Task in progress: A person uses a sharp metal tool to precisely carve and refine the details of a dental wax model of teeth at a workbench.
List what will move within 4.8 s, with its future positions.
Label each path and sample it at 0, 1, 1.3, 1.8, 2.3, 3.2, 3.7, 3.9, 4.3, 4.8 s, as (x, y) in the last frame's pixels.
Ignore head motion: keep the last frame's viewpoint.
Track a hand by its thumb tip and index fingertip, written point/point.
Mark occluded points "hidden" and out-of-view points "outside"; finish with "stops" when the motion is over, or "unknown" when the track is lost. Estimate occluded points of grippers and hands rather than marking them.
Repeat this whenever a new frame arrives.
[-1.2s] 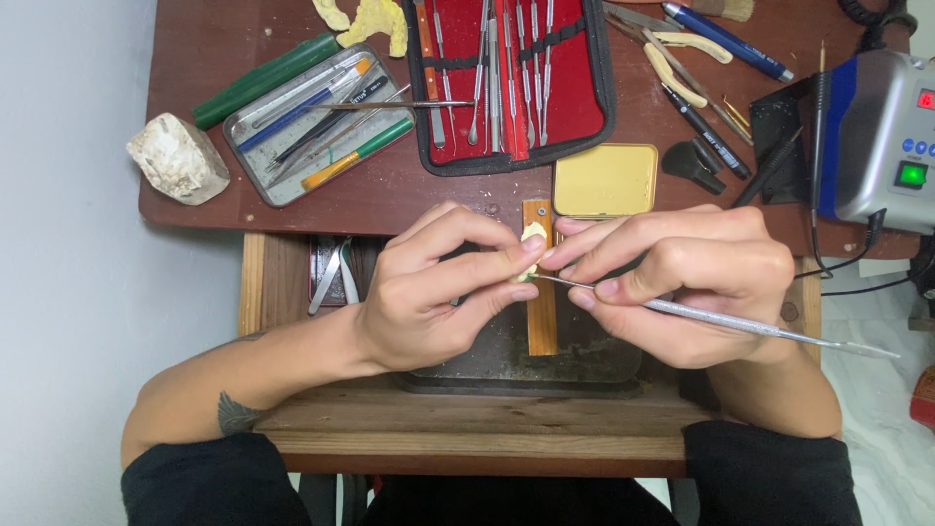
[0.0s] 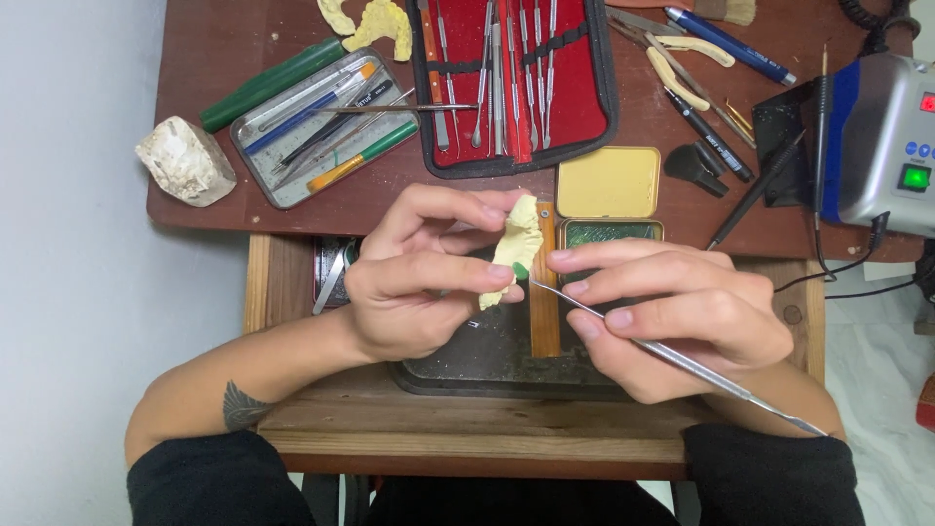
pale yellow dental cast: (517, 245) (514, 304) (518, 304) (520, 302) (519, 298) (545, 281) stops
double-ended metal carving tool: (679, 359) (687, 366) (686, 354) (669, 394) (704, 314) (623, 327) stops
small green wax tooth cap: (520, 272) (524, 292) (529, 288) (530, 291) (531, 293) hidden hidden hidden hidden hidden
left hand: (513, 296)/(504, 282) (507, 287)/(500, 278) (514, 293)/(513, 284) (516, 295)/(509, 289) (509, 279)/(503, 260) (539, 316)/(541, 313) stops
right hand: (567, 316)/(614, 319) (557, 324)/(607, 337) (558, 317)/(613, 333) (556, 329)/(613, 358) (671, 341)/(639, 277) (536, 314)/(601, 316) (541, 312)/(599, 319) stops

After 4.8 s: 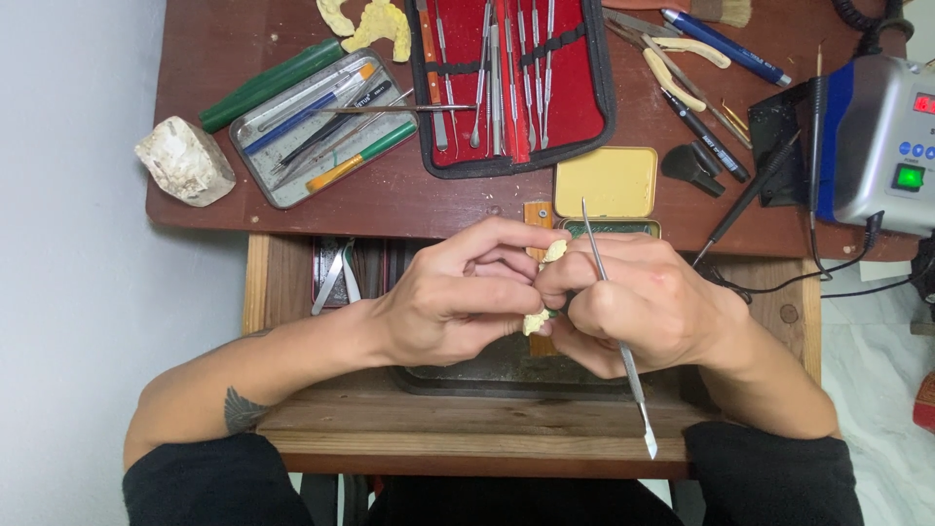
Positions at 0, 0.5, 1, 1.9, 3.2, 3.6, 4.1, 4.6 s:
pale yellow dental cast: (541, 281) (542, 280) (529, 281) (536, 281) (511, 267) (505, 249) (482, 166) (465, 30)
double-ended metal carving tool: (619, 327) (625, 322) (652, 299) (631, 312) (698, 215) (700, 208) (737, 196) (766, 176)
small green wax tooth cap: hidden hidden (549, 285) hidden (581, 285) (610, 288) (630, 269) (627, 218)
left hand: (536, 314)/(544, 310) (537, 314)/(543, 310) (538, 309)/(536, 278) (542, 313)/(540, 282) (515, 296)/(510, 269) (510, 268)/(493, 226) (473, 192)/(476, 150) (458, 60)/(452, 40)
right hand: (544, 305)/(601, 321) (543, 318)/(603, 316) (545, 299)/(634, 290) (549, 298)/(612, 299) (595, 293)/(666, 232) (616, 287)/(663, 217) (636, 273)/(694, 207) (639, 224)/(719, 175)

